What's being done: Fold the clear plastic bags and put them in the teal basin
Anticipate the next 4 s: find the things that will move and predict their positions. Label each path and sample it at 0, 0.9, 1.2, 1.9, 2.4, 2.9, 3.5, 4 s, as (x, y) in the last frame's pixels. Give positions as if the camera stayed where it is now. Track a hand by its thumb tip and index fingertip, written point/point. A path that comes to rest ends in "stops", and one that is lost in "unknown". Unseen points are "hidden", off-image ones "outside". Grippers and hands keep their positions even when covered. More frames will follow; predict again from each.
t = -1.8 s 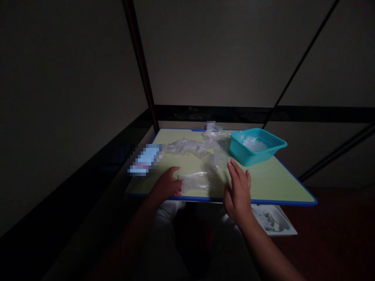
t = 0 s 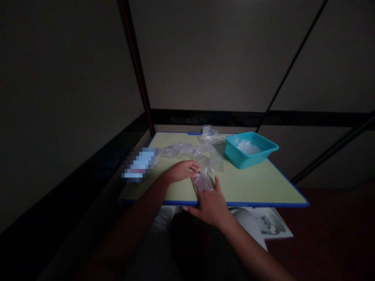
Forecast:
clear plastic bag: (203, 182) (202, 181) (202, 182) (201, 184) (196, 187) (197, 183) (205, 198) (243, 169)
left hand: (198, 175)/(200, 169) (197, 178)/(200, 171) (198, 177)/(199, 172) (196, 200)/(203, 183) (197, 207)/(201, 193) (195, 204)/(198, 188) (198, 215)/(205, 188) (238, 170)/(237, 176)
right hand: (185, 208)/(194, 181) (187, 209)/(197, 185) (203, 196)/(218, 174) (193, 208)/(199, 184) (196, 191)/(193, 172) (197, 189)/(196, 169) (208, 210)/(198, 195) (248, 171)/(245, 170)

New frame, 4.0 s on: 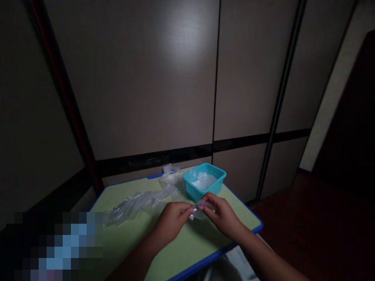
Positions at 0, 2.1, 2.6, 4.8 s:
clear plastic bag: (199, 210) hidden (200, 180) hidden
left hand: (195, 213)/(196, 221) (157, 206)/(159, 203) (158, 208)/(160, 203) unknown

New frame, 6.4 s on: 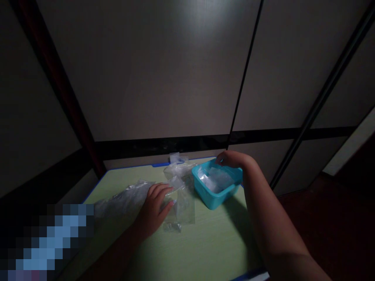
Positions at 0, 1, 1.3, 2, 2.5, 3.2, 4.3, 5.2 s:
long clear plastic bag: (186, 206) (188, 220) (189, 232) (206, 256) (164, 243) (171, 246) (172, 246) (184, 249)
left hand: (171, 200)/(174, 188) (159, 213)/(163, 197) (160, 207)/(164, 192) (166, 278)/(178, 250) (147, 234)/(152, 225) (152, 259)/(158, 229) outside/(170, 254) outside/(180, 239)
right hand: (223, 164)/(218, 165) outside/(190, 243) outside/(179, 276) (217, 217)/(220, 214) (197, 214)/(200, 217) (194, 228)/(196, 218) (191, 224)/(193, 211) (207, 235)/(207, 225)

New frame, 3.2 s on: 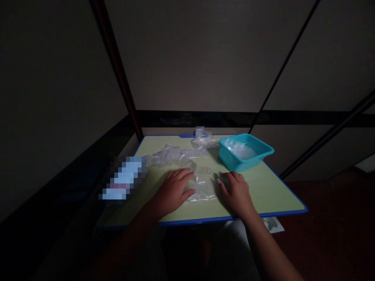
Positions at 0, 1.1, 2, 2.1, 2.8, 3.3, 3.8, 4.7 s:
long clear plastic bag: (203, 190) (205, 189) (212, 193) (213, 193) (194, 199) (186, 197) (187, 207) (186, 203)
left hand: (195, 190)/(197, 176) (213, 232)/(205, 192) (230, 225)/(211, 185) (231, 226)/(211, 186) (177, 196)/(178, 178) (181, 184)/(185, 185) (181, 199)/(178, 181) (177, 206)/(177, 180)
right hand: (221, 181)/(222, 176) (224, 174)/(224, 168) (234, 185)/(233, 180) (232, 184)/(232, 179) (192, 181)/(189, 173) (195, 199)/(196, 187) (196, 222)/(187, 204) (187, 191)/(188, 190)

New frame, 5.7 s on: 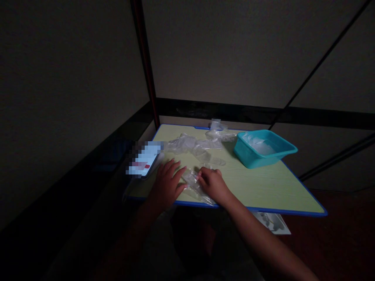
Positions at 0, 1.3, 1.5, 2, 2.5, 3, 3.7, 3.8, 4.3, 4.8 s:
long clear plastic bag: (195, 187) (191, 182) (191, 182) (199, 187) (208, 204) (213, 186) (213, 188) (218, 188) (214, 187) (214, 186)
left hand: (185, 184)/(186, 170) (188, 204)/(194, 194) (188, 203)/(191, 193) (202, 201)/(204, 179) (202, 209)/(208, 191) (204, 179)/(202, 163) (210, 195)/(207, 175) (222, 207)/(225, 187) (222, 211)/(210, 179) (228, 218)/(211, 178)
right hand: (198, 177)/(199, 179) (201, 178)/(195, 167) (205, 176)/(199, 166) (196, 213)/(201, 182) (221, 215)/(211, 207) (221, 180)/(221, 169) (227, 183)/(223, 174) (225, 185)/(223, 175) (226, 182)/(223, 176) (225, 180)/(221, 173)

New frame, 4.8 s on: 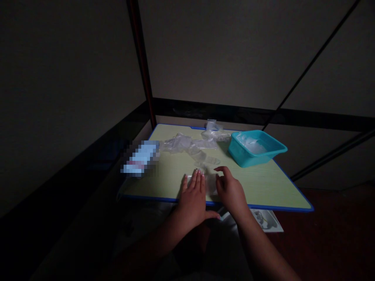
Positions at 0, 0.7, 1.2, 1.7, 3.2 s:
long clear plastic bag: (208, 184) (195, 186) (190, 182) (193, 187) (266, 175)
left hand: (221, 214)/(206, 176) (206, 206)/(190, 170) (185, 187)/(188, 174) (189, 193)/(192, 184) (275, 166)/(264, 168)
right hand: (218, 178)/(215, 171) (199, 174)/(196, 165) (193, 176)/(188, 170) (198, 201)/(195, 177) (277, 169)/(272, 172)

